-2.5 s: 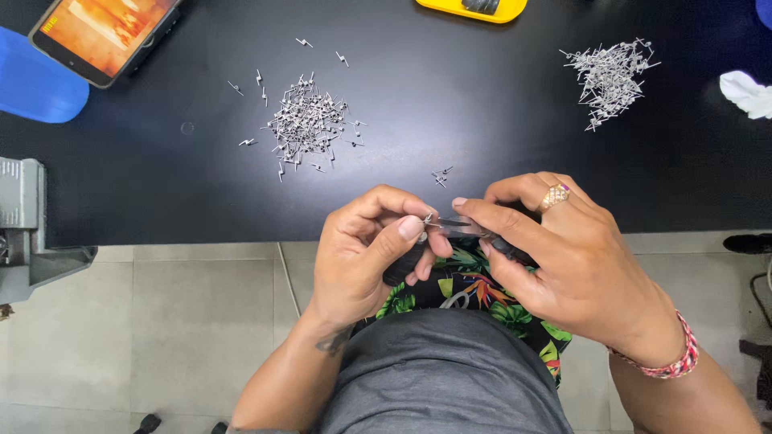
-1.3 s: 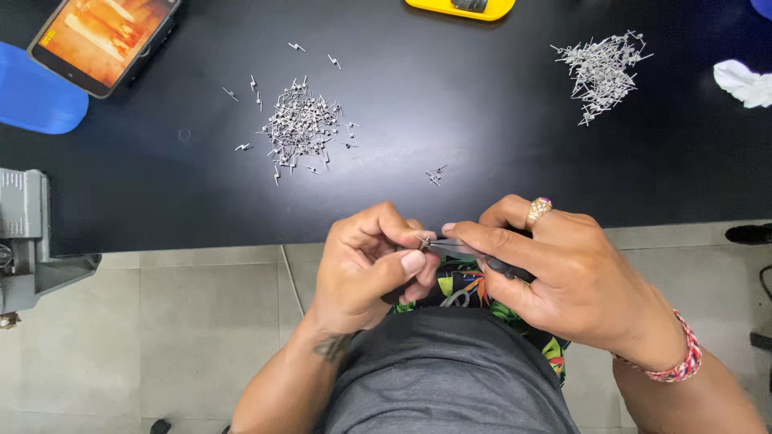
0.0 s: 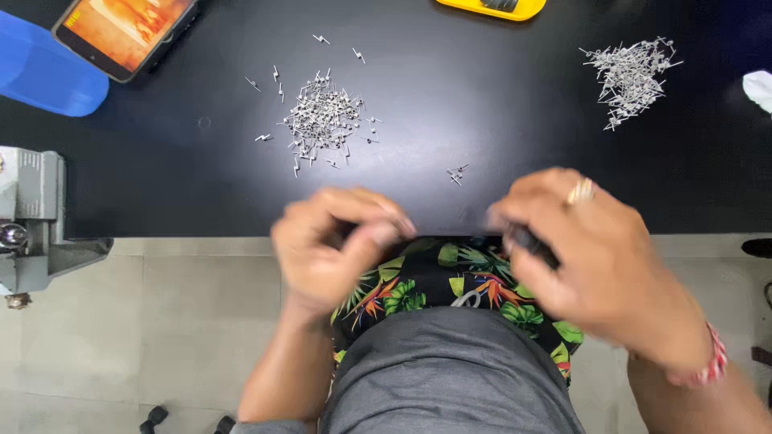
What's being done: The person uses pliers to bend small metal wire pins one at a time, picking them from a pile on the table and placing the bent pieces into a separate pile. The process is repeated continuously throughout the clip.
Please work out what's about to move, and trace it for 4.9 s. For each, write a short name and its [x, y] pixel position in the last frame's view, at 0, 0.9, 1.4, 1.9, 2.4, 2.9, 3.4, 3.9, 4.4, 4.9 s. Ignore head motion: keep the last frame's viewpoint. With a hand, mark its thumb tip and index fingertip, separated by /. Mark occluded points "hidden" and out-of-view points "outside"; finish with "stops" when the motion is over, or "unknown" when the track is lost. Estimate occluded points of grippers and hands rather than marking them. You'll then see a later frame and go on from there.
black-handled pliers: [521, 236] [497, 168] [543, 170] [530, 189] [497, 212] [498, 211] [499, 222] [493, 238] [498, 238] [501, 233]
black-handled needle tool with yellowish collar: [347, 234] [390, 197] [431, 217] [431, 225] [418, 244] [423, 241] [413, 212] [401, 229] [415, 259] [395, 232]
small metal wire pin: hidden hidden hidden [480, 209] [448, 189] [450, 193] [443, 195] [440, 214] [442, 219] [432, 217]
left hand: [392, 226]/[381, 225] [403, 206]/[407, 183] [456, 213]/[468, 197] [469, 212]/[470, 204] [437, 202]/[439, 193] [439, 203]/[444, 197] [439, 209]/[437, 187] [428, 207]/[430, 218] [438, 235]/[430, 230] [431, 225]/[429, 212]
right hand: [515, 240]/[497, 219] [511, 175]/[491, 158] [498, 180]/[514, 168] [488, 204]/[502, 191] [508, 219]/[482, 190] [503, 218]/[480, 193] [501, 228]/[481, 205] [500, 245]/[470, 224] [503, 240]/[476, 224] [505, 231]/[481, 206]

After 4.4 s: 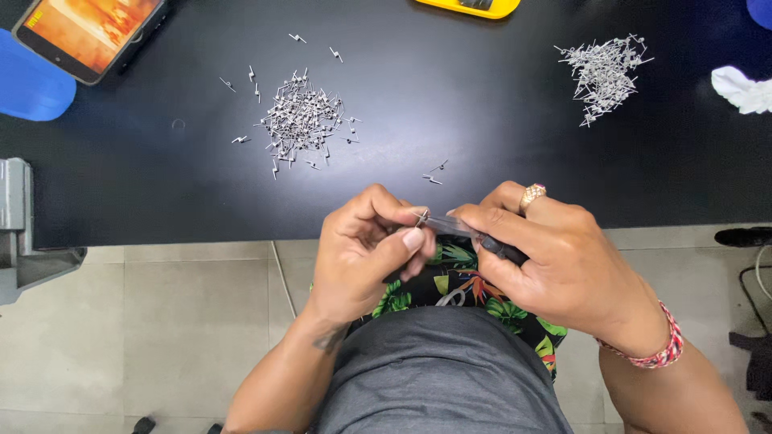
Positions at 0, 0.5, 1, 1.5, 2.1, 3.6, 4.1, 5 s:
black-handled pliers: [478, 236] [481, 231] [471, 253] [458, 182] [498, 178] [465, 214] [464, 222] [471, 228]
black-handled needle tool with yellowish collar: [396, 259] [375, 233] [358, 251] [263, 177] [404, 218] [383, 206] [361, 222] [394, 248]
small metal wire pin: [422, 218] [412, 216] [417, 241] hidden hidden hidden hidden hidden
small metal wire pin: [442, 165] [442, 165] [442, 165] [446, 179] [451, 196] [414, 184] [412, 197] [415, 208]
left hand: [418, 235]/[411, 229] [411, 224]/[409, 212] [409, 245]/[409, 239] [297, 139]/[284, 149] [430, 215]/[430, 195] [410, 205]/[411, 181] [395, 195]/[396, 196] [405, 214]/[408, 213]
right hand: [484, 238]/[456, 223] [485, 229]/[459, 205] [486, 250]/[449, 232] [467, 178]/[447, 177] [453, 196]/[471, 179] [461, 217]/[448, 191] [460, 229]/[442, 202] [473, 230]/[442, 212]

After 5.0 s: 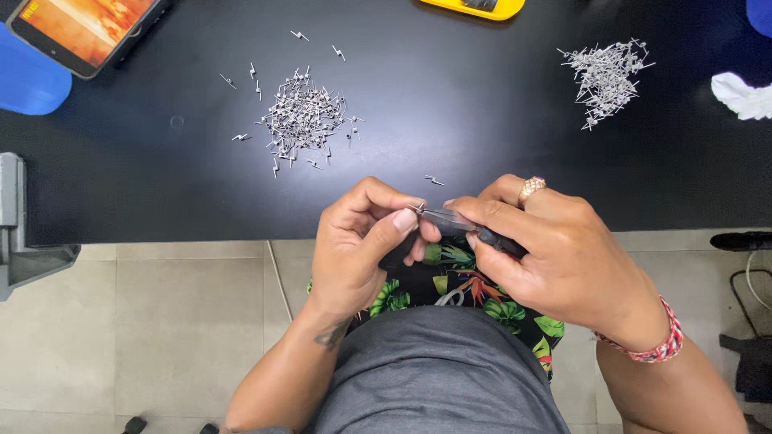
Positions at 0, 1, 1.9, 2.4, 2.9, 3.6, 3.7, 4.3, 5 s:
black-handled pliers: [476, 230] [472, 259] [470, 177] [491, 190] [474, 217] [462, 221] [461, 226] [468, 237] [482, 230]
black-handled needle tool with yellowish collar: [399, 250] [348, 267] [372, 220] [397, 231] [381, 243] [379, 217] [359, 226] [386, 269] [367, 234]
small metal wire pin: [420, 209] [395, 271] hidden hidden hidden hidden hidden hidden hidden
small metal wire pin: [433, 180] [433, 180] [436, 205] [437, 220] [398, 196] [404, 198] [408, 204] [410, 218] [408, 210]
left hand: [411, 216]/[414, 214] [393, 264]/[390, 258] [402, 214]/[407, 199] [429, 223]/[424, 214] [392, 204]/[395, 200] [405, 213]/[401, 193] [399, 203]/[399, 207] [409, 235]/[396, 230] [403, 219]/[401, 211]
right hand: [479, 232]/[448, 214] [475, 254]/[454, 232] [434, 194]/[447, 182] [446, 207]/[467, 198] [465, 224]/[454, 203] [464, 227]/[442, 205] [462, 230]/[440, 207] [471, 239]/[441, 218] [486, 231]/[456, 207]

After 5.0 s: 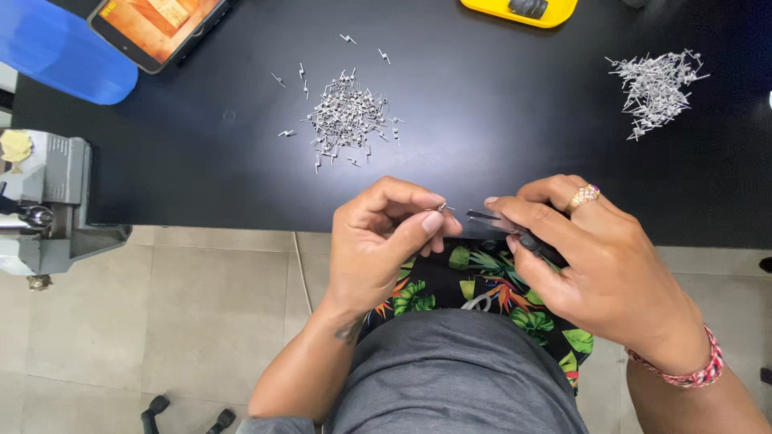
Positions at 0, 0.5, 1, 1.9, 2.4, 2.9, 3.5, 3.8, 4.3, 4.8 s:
black-handled pliers: [516, 231] [499, 244] [545, 222] [648, 198] [649, 186] [641, 183] [579, 177] [583, 178] [668, 158] [602, 162]
black-handled needle tool with yellowish collar: [402, 229] [396, 242] [330, 190] [430, 197] [441, 214] [439, 212] [425, 200] [427, 197] [428, 199] [433, 205]
small metal wire pin: [444, 207] [448, 231] hidden hidden hidden hidden hidden hidden hidden hidden
bunch of metal wire pins: [655, 105] [655, 105] [655, 105] [655, 105] [655, 105] [655, 105] [655, 105] [655, 105] [655, 105] [566, 128]
left hand: [438, 216]/[437, 208] [439, 230]/[439, 225] [369, 169]/[369, 171] [443, 203]/[463, 188] [462, 222]/[476, 210] [461, 218]/[472, 207] [442, 195]/[444, 176] [441, 194]/[445, 175] [440, 206]/[451, 180] [447, 212]/[456, 186]
right hand: [520, 233]/[492, 207] [500, 240]/[478, 211] [537, 227]/[526, 202] [618, 183]/[629, 175] [626, 171]/[638, 160] [620, 167]/[640, 158] [566, 177]/[568, 165] [566, 177]/[574, 161] [660, 165]/[652, 126] [602, 169]/[584, 141]

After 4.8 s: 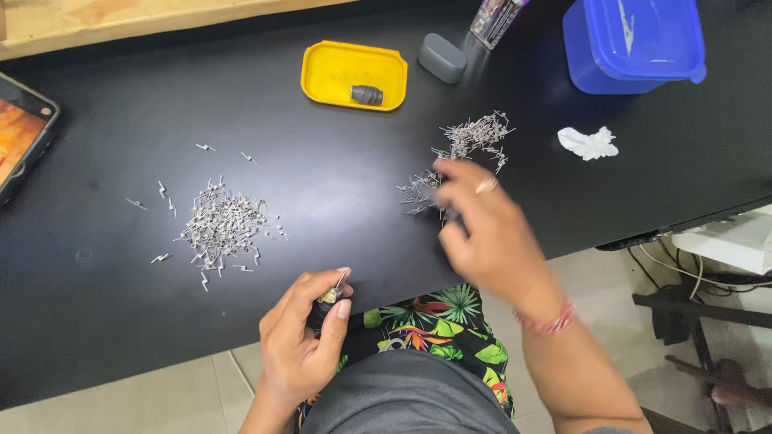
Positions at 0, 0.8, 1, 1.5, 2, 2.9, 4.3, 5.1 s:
black-handled pliers: [456, 219] [440, 248] [425, 248] [467, 221] [448, 243] [447, 258] [458, 243] [419, 291]
black-handled needle tool with yellowish collar: [327, 299] [330, 298] [330, 298] [325, 298] [326, 291] [330, 294] [365, 295] [334, 327]
small metal wire pin: hidden hidden hidden hidden hidden hidden [406, 271] [349, 277]
bunch of metal wire pins: [425, 190] [415, 199] [396, 209] [398, 216] stops
left hand: [342, 301]/[344, 274] [342, 299]/[345, 274] [343, 300]/[343, 276] [336, 299]/[339, 277] [341, 295]/[348, 273] [341, 296]/[351, 275] [388, 293]/[390, 280] [342, 288]/[347, 281]
right hand: [458, 225]/[439, 205] [450, 259]/[430, 242] [432, 258]/[412, 246] [460, 219]/[450, 217] [456, 245]/[441, 239] [447, 249]/[434, 258] [422, 264]/[436, 247] [409, 291]/[390, 274]

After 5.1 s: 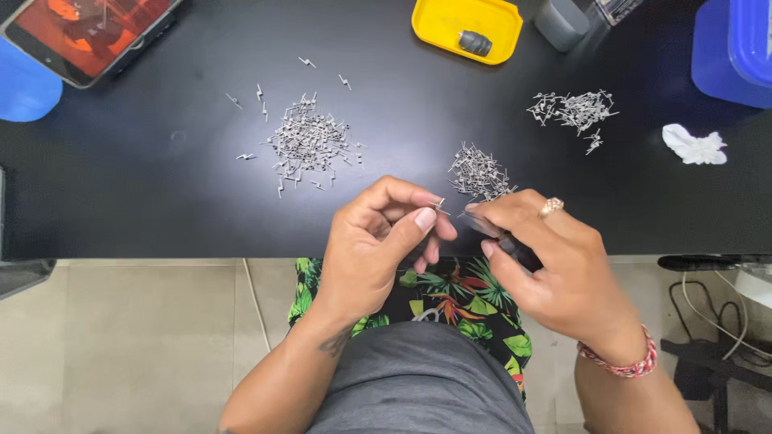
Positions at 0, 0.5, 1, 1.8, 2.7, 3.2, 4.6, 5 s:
black-handled pliers: [502, 239] [485, 235] [481, 243] [478, 261] [471, 253] [482, 251] [475, 221] [518, 216]
black-handled needle tool with yellowish collar: [413, 251] [410, 255] [399, 229] [399, 285] [364, 256] [352, 246] [406, 234] [425, 246]
small metal wire pin: [439, 206] [436, 211] [427, 215] [426, 239] [417, 244] hidden hidden hidden
left hand: [431, 215]/[435, 211] [428, 219]/[431, 215] [428, 227]/[419, 210] [420, 253]/[402, 251] [408, 248]/[408, 243] [395, 236]/[395, 233] [426, 227]/[438, 213] [443, 241]/[455, 220]
right hand: [491, 238]/[477, 216] [489, 236]/[464, 213] [483, 251]/[452, 224] [478, 260]/[449, 242] [471, 254]/[450, 226] [483, 249]/[466, 231] [472, 219]/[472, 214] [469, 231]/[489, 214]

